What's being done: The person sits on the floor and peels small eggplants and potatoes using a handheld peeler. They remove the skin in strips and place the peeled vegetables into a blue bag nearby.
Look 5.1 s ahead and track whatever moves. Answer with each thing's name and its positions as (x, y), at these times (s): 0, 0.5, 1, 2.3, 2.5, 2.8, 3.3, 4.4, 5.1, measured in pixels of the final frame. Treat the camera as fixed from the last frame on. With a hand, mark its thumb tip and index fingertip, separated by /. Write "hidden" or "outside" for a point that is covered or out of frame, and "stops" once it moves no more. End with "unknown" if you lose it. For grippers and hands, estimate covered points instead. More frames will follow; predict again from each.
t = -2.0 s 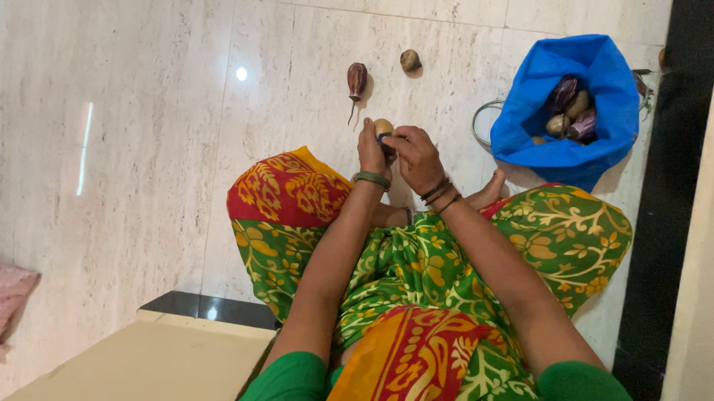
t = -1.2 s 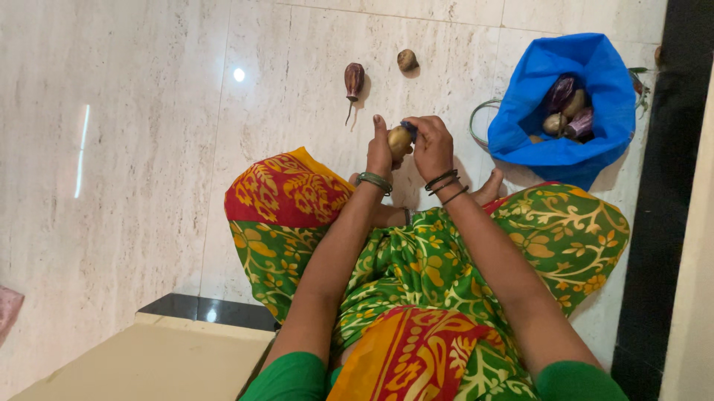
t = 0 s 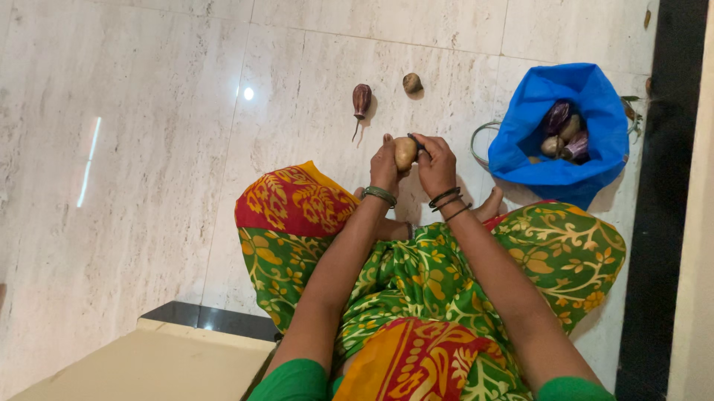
light brown potato: (405, 153) (408, 157) (399, 153) (395, 151) (399, 152) (399, 151) (400, 152) (401, 153) (391, 147)
small dark blue peeler: (416, 141) (415, 143) (404, 139) (403, 148) (399, 152) (405, 144) (408, 139) (405, 143) (393, 157)
left hand: (387, 137)/(402, 144) (392, 136)/(411, 161) (376, 134)/(400, 155) (379, 135)/(393, 146) (384, 131)/(398, 151) (381, 134)/(399, 142) (384, 133)/(402, 142) (381, 135)/(408, 150) (367, 137)/(393, 144)
right hand: (423, 152)/(414, 134) (425, 152)/(413, 135) (416, 150)/(406, 137) (412, 159)/(404, 144) (414, 158)/(403, 149) (416, 153)/(408, 143) (420, 150)/(411, 137) (419, 154)/(409, 142) (406, 166)/(395, 158)

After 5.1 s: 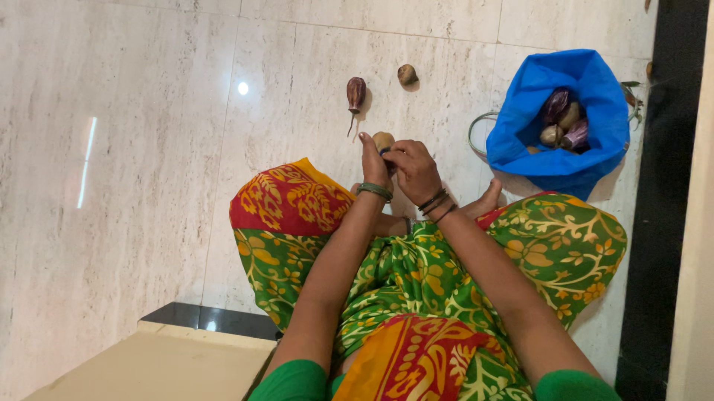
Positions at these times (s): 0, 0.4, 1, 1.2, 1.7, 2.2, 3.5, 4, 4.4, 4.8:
light brown potato: (384, 144) (400, 149) (396, 149) (385, 141) (396, 152) (387, 141) (401, 137) (390, 140) (400, 149) (378, 144)
small dark blue peeler: (386, 154) (399, 136) (398, 136) (386, 149) (393, 140) (387, 153) (415, 133) (394, 146) (405, 134) (381, 154)
left hand: (359, 134)/(386, 140) (378, 133)/(396, 143) (372, 130)/(399, 145) (360, 130)/(390, 141) (378, 128)/(405, 142) (374, 134)/(384, 133) (387, 129)/(395, 125) (368, 126)/(392, 134) (383, 127)/(401, 146) (356, 132)/(379, 146)
right hand: (399, 162)/(388, 155) (413, 146)/(402, 135) (412, 146)/(402, 133) (401, 160)/(388, 150) (406, 152)/(396, 144) (403, 158)/(391, 151) (421, 140)/(413, 127) (410, 150)/(397, 143) (420, 142)/(407, 131) (398, 160)/(384, 152)

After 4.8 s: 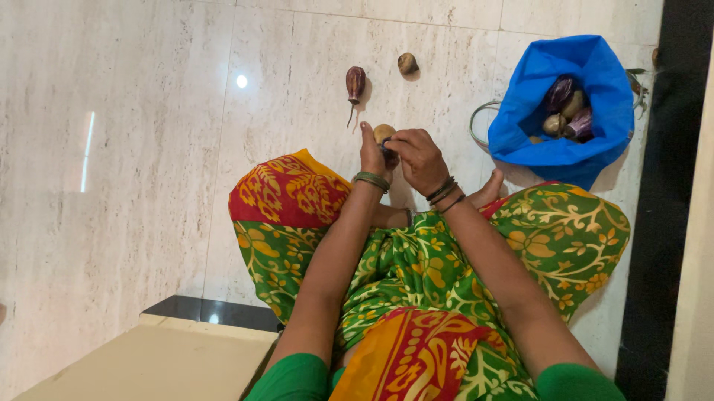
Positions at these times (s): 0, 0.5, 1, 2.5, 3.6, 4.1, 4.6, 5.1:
light brown potato: (384, 136) (394, 142) (399, 144) (406, 80) (423, 100) (412, 88) (409, 82) (403, 79)
small dark blue peeler: (386, 146) (401, 142) (405, 147) (405, 81) (424, 80) (423, 81) (403, 89) (400, 90)
left hand: (361, 123)/(385, 138) (375, 127)/(397, 140) (380, 128)/(404, 141) (397, 67)/(416, 69) (414, 86)/(426, 84) (402, 72)/(419, 72) (397, 72)/(411, 78) (393, 68)/(400, 72)
right hand: (404, 152)/(389, 144) (417, 147)/(403, 141) (421, 156)/(407, 144) (424, 92)/(410, 70) (439, 80)/(429, 69) (433, 86)/(427, 70) (422, 96)/(406, 80) (416, 97)/(404, 82)

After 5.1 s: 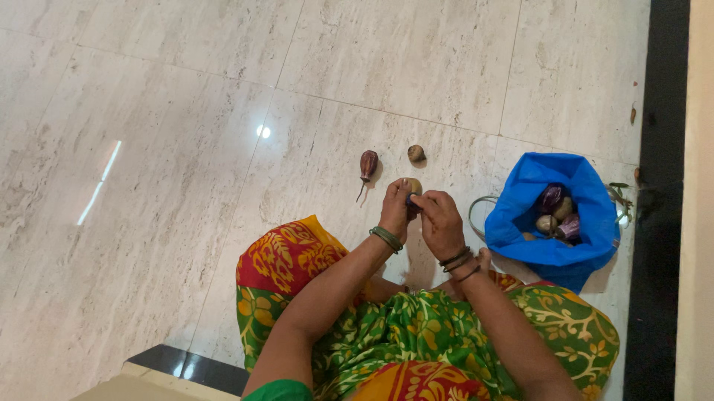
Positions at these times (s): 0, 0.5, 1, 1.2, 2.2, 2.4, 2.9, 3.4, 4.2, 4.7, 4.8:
light brown potato: (413, 189) (419, 191) (421, 193) (420, 192) (416, 190) (423, 197) (426, 198) (425, 196) (423, 200) (427, 202) (420, 195)
small dark blue peeler: (412, 202) (418, 200) (417, 207) (418, 205) (416, 205) (435, 199) (433, 200) (428, 200) (424, 197) (431, 189) (420, 197)
left hand: (406, 181)/(411, 183) (412, 179)/(423, 186) (415, 181)/(424, 193) (410, 181)/(419, 189) (401, 177)/(416, 186) (408, 181)/(424, 190) (418, 181)/(428, 194) (418, 183)/(425, 189) (416, 186)/(429, 190) (419, 191)/(426, 187) (411, 186)/(417, 182)
right hand: (425, 209)/(415, 197) (433, 205)/(424, 194) (433, 210)/(422, 201) (434, 205)/(424, 196) (430, 208)/(419, 199) (445, 198)/(436, 189) (444, 200)/(434, 191) (438, 201)/(429, 191) (438, 204)/(427, 194) (442, 197)/(435, 188) (435, 206)/(423, 196)

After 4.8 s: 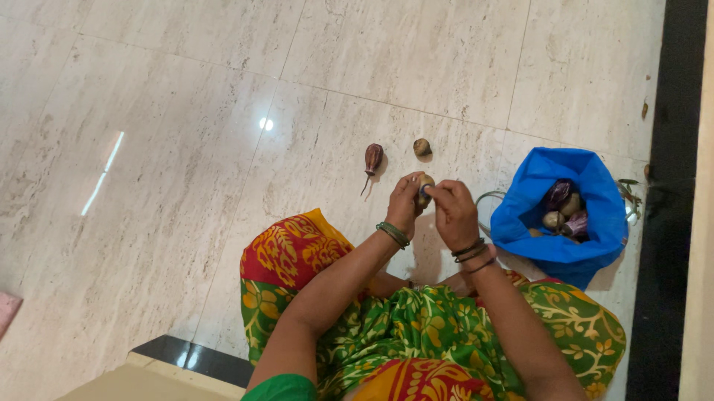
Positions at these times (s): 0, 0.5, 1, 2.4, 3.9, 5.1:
small dark blue peeler: (425, 190) (418, 200) (435, 192) (433, 197) (419, 204) (423, 186)
left hand: (416, 178)/(423, 175) (413, 178)/(419, 174) (427, 181)/(435, 180) (416, 178)/(429, 173) (412, 165)/(420, 174) (415, 164)/(427, 172)

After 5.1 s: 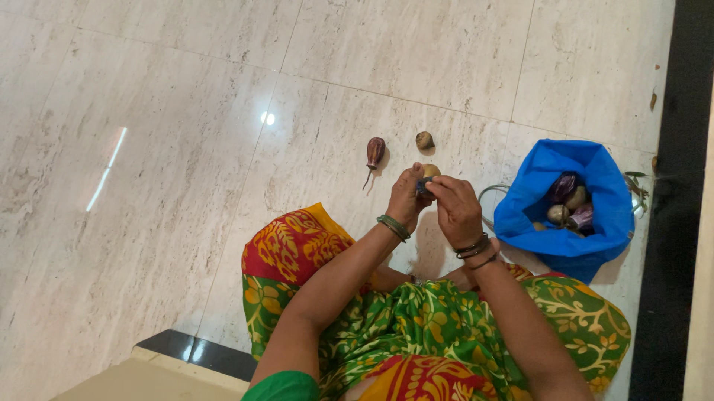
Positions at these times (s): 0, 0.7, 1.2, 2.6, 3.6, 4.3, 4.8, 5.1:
light brown potato: (430, 177) (433, 182) (432, 178) (434, 182) (437, 191) (426, 180) (424, 178) (433, 188)
small dark blue peeler: (424, 186) (439, 179) (428, 185) (432, 182) (442, 183) (423, 194) (421, 194) (444, 184)
left hand: (416, 164)/(429, 172) (423, 166)/(437, 171) (422, 165)/(431, 171) (426, 171)/(434, 172) (434, 180)/(443, 179) (415, 172)/(420, 167) (411, 171)/(417, 168) (420, 178)/(432, 171)
right hand: (442, 194)/(431, 184) (446, 183)/(445, 174) (438, 190)/(434, 181) (443, 190)/(437, 181) (451, 188)/(448, 179) (434, 199)/(430, 193) (432, 199)/(430, 192) (452, 187)/(450, 177)

